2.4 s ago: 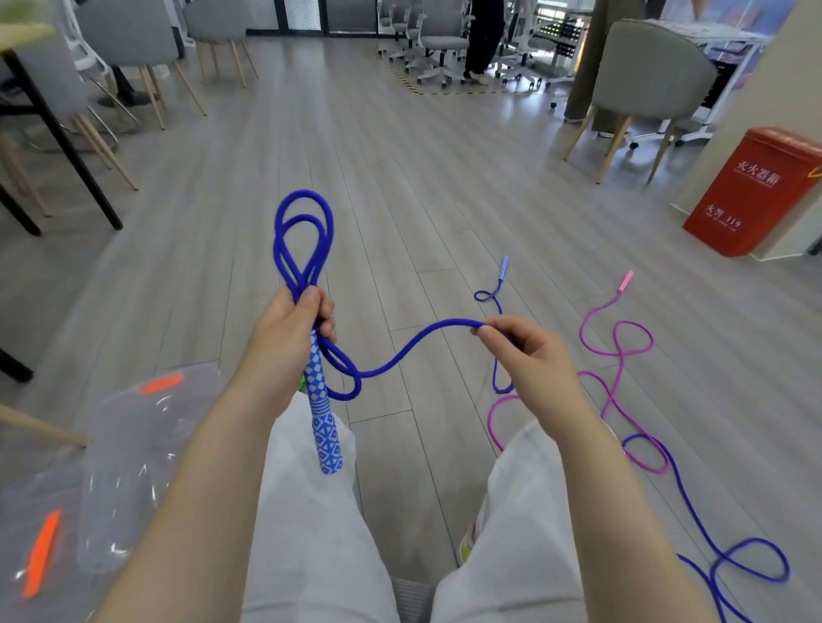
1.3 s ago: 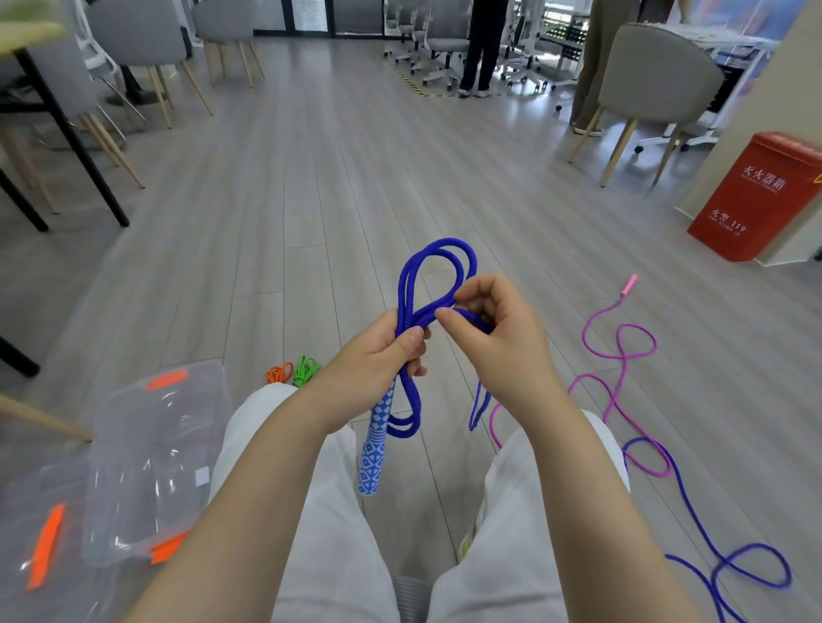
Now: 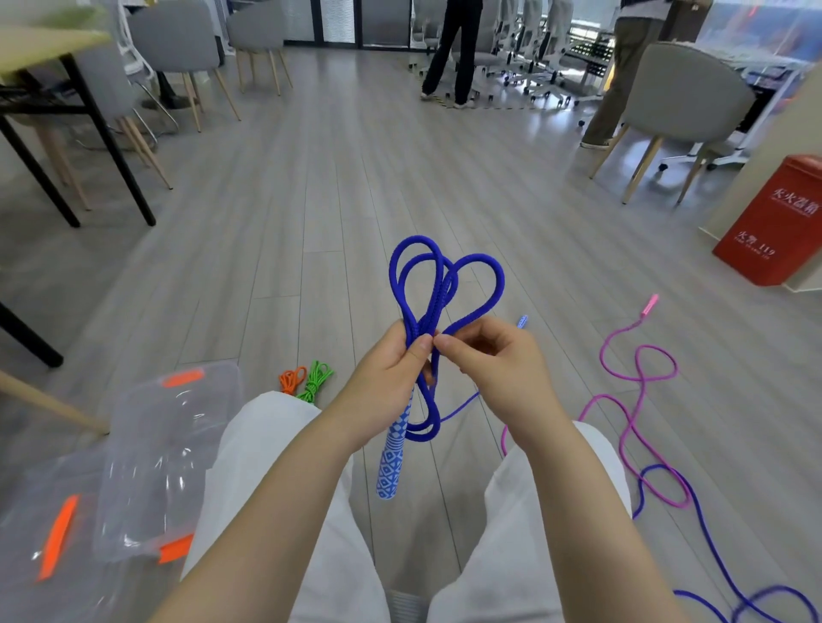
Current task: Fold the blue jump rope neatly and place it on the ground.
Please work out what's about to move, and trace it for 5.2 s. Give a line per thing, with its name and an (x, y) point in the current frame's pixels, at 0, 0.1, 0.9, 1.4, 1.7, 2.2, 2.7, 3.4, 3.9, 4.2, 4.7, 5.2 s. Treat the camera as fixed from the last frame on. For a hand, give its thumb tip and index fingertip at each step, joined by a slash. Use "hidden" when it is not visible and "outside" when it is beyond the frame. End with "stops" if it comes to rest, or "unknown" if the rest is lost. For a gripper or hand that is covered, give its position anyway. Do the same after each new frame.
blue jump rope with patterned handles: (421, 331) (425, 332) (409, 322) (357, 304) (330, 297) (405, 320) (429, 335) (367, 300) (416, 336) (443, 348) (425, 344) (406, 324)
left hand: (427, 330)/(444, 331) (430, 332)/(450, 330) (419, 325)/(432, 335) (369, 295)/(379, 301) (336, 293)/(347, 296) (414, 316)/(433, 305) (437, 337)/(449, 341) (376, 304)/(393, 312) (425, 338)/(446, 334) (450, 350)/(470, 333) (437, 347)/(451, 337) (417, 328)/(432, 328)
right hand: (437, 336)/(445, 343) (438, 336)/(444, 341) (452, 376)/(436, 363) (460, 420)/(459, 413) (506, 359)/(506, 360) (443, 341)/(445, 345) (459, 334)/(460, 318) (473, 376)/(471, 376) (470, 339)/(468, 346) (464, 328)/(470, 325) (466, 334)/(457, 337) (423, 448)/(414, 433)

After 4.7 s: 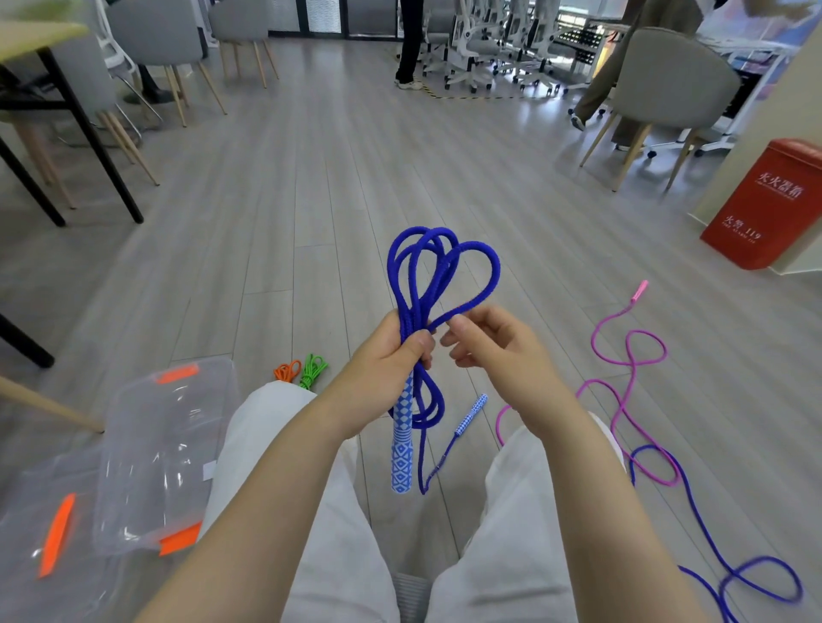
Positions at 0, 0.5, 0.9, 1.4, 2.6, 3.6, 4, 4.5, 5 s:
blue jump rope with patterned handles: (415, 328) (396, 310) (348, 294) (374, 315) (408, 335) (404, 326) (381, 318) (430, 351) (414, 332)
left hand: (427, 330)/(440, 320) (407, 312)/(421, 312) (361, 296)/(374, 297) (383, 316)/(393, 313) (421, 339)/(432, 337) (414, 331)/(428, 326) (395, 323)/(405, 310) (441, 356)/(453, 333) (425, 338)/(439, 320)
right hand: (454, 317)/(446, 320) (417, 431)/(408, 417) (458, 398)/(461, 389) (444, 342)/(433, 332) (424, 346)/(435, 327) (447, 356)/(446, 348) (484, 360)/(481, 354) (466, 319)/(470, 319) (465, 367)/(450, 357)

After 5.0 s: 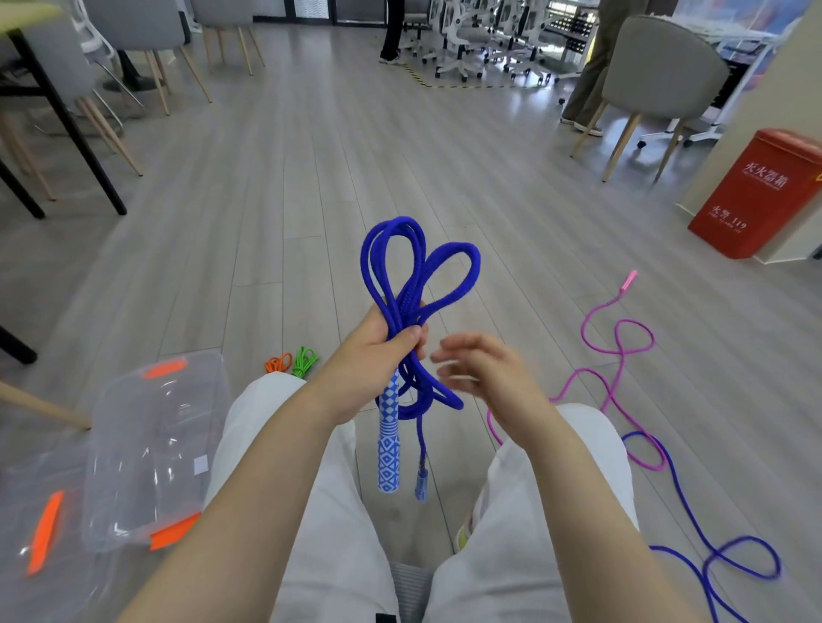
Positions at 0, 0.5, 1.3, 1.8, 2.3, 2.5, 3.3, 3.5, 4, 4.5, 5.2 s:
blue jump rope with patterned handles: (403, 321) (370, 258) (432, 358) (360, 267) (387, 313) (354, 274) (380, 350) (380, 354) (372, 314) (345, 288) (345, 290)
left hand: (415, 328)/(429, 309) (378, 254)/(388, 230) (427, 371)/(435, 368) (361, 275)/(352, 259) (398, 329)/(388, 310) (365, 289)/(346, 271) (374, 353)/(379, 335) (380, 367)/(383, 341) (385, 337)/(364, 312) (353, 291)/(348, 282) (352, 289)/(361, 291)
right hand: (456, 357)/(440, 347) (432, 397)/(425, 406) (445, 213)/(450, 229) (380, 357)/(398, 390) (390, 266)/(413, 279) (373, 288)/(381, 314) (384, 334)/(396, 332) (373, 338)/(367, 329) (374, 307)/(368, 306) (358, 332)/(358, 337) (382, 352)/(371, 351)

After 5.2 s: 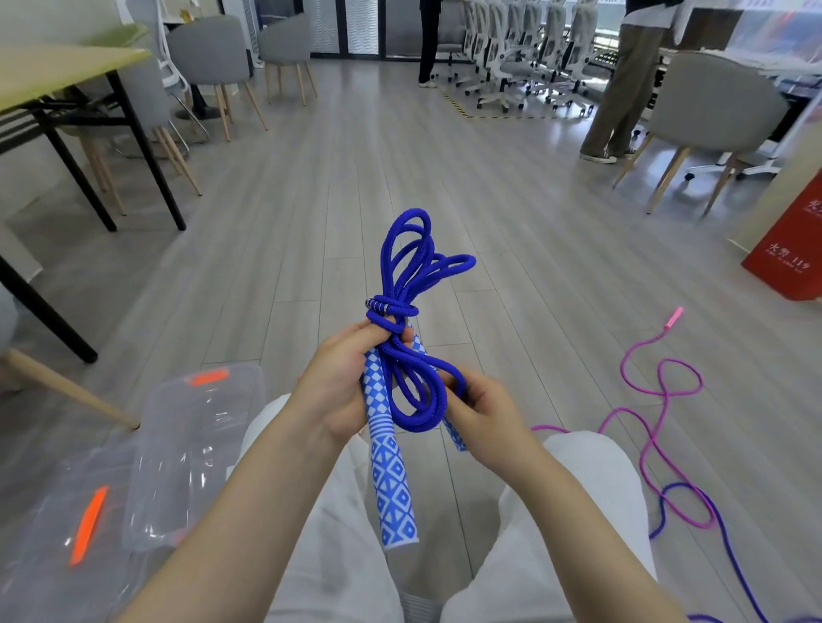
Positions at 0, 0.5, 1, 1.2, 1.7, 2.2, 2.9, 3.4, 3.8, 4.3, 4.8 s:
blue jump rope with patterned handles: (392, 321) (386, 316) (396, 322) (390, 326) (392, 341) (381, 346) (376, 342) (370, 348) (365, 344) (357, 338) (379, 341)
left hand: (399, 321)/(407, 324) (395, 314)/(398, 313) (398, 331)/(399, 321) (394, 347)/(392, 328) (370, 297)/(410, 325) (392, 322)/(398, 318) (366, 305)/(355, 309) (362, 318)/(360, 323) (360, 317)/(360, 322) (350, 308)/(349, 312) (373, 308)/(378, 314)
right hand: (423, 384)/(413, 382) (428, 377)/(401, 404) (427, 384)/(428, 395) (428, 395)/(430, 407) (435, 409)/(442, 419) (437, 403)/(445, 414) (443, 384)/(442, 397) (452, 379)/(463, 372) (456, 371)/(451, 359) (464, 367)/(461, 351) (420, 399)/(419, 394)

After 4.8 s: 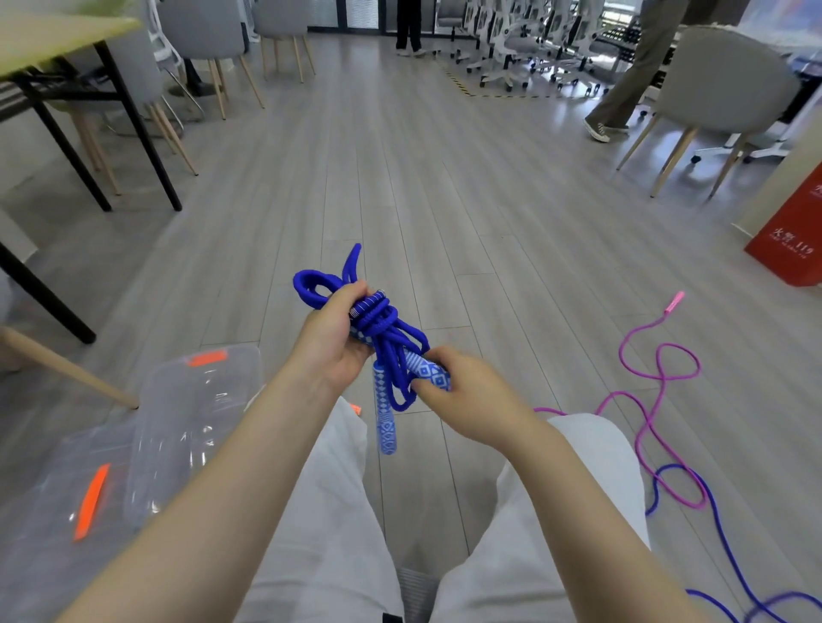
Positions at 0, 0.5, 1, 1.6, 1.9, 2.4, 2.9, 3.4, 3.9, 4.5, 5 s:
blue jump rope with patterned handles: (376, 320) (373, 319) (365, 321) (344, 320) (340, 320) (338, 322) (349, 306) (375, 292) (380, 293) (353, 326) (342, 360)
left hand: (370, 286)/(375, 292) (362, 274)/(368, 284) (333, 279)/(337, 288) (292, 287)/(295, 297) (282, 288)/(290, 298) (288, 285)/(292, 296) (309, 259)/(315, 275) (352, 245)/(355, 257) (379, 263)/(378, 265) (352, 329)/(355, 321) (342, 367)/(337, 357)
right hand: (418, 378)/(417, 373) (408, 369)/(425, 366) (417, 363)/(444, 383) (441, 354)/(479, 376) (444, 357)/(478, 379) (443, 354)/(472, 374) (480, 348)/(471, 340) (373, 338)/(389, 296) (374, 324)/(376, 315) (346, 344)/(353, 341) (342, 372)/(348, 362)

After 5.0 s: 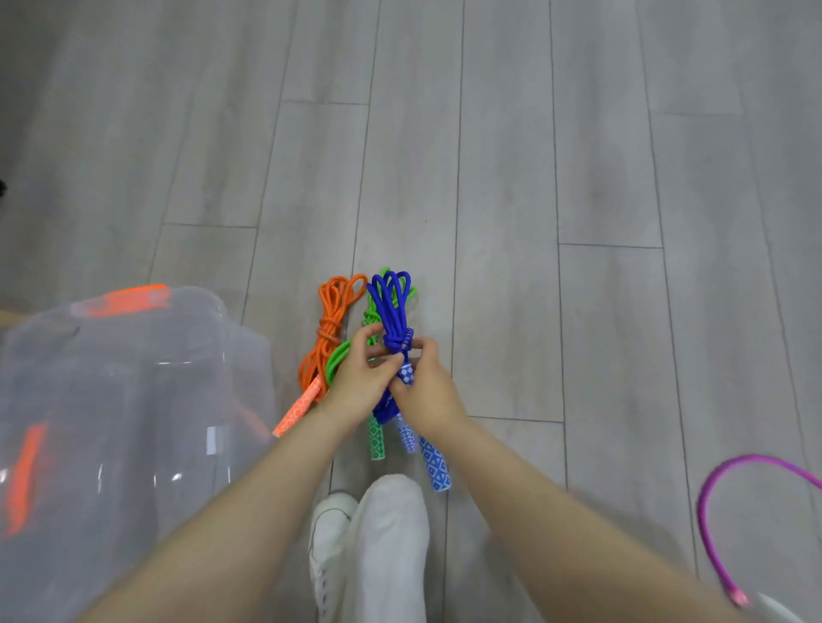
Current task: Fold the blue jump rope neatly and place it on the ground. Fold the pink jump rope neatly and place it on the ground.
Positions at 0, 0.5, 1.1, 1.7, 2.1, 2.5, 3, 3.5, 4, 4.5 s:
blue jump rope with patterned handles: (398, 342) (392, 363) (409, 366) stops
pink jump rope: (732, 465) (732, 465) (732, 465) outside outside outside hidden hidden hidden hidden
left hand: (396, 358)/(388, 328) (387, 383)/(388, 350) (520, 419)/(525, 382) (641, 488)/(661, 457) (651, 486)/(662, 454) outside unknown
right hand: (395, 377)/(409, 343) (401, 392)/(396, 360) (612, 465)/(615, 429) (753, 597)/(748, 576) (759, 528)/(762, 524) outside outside unknown

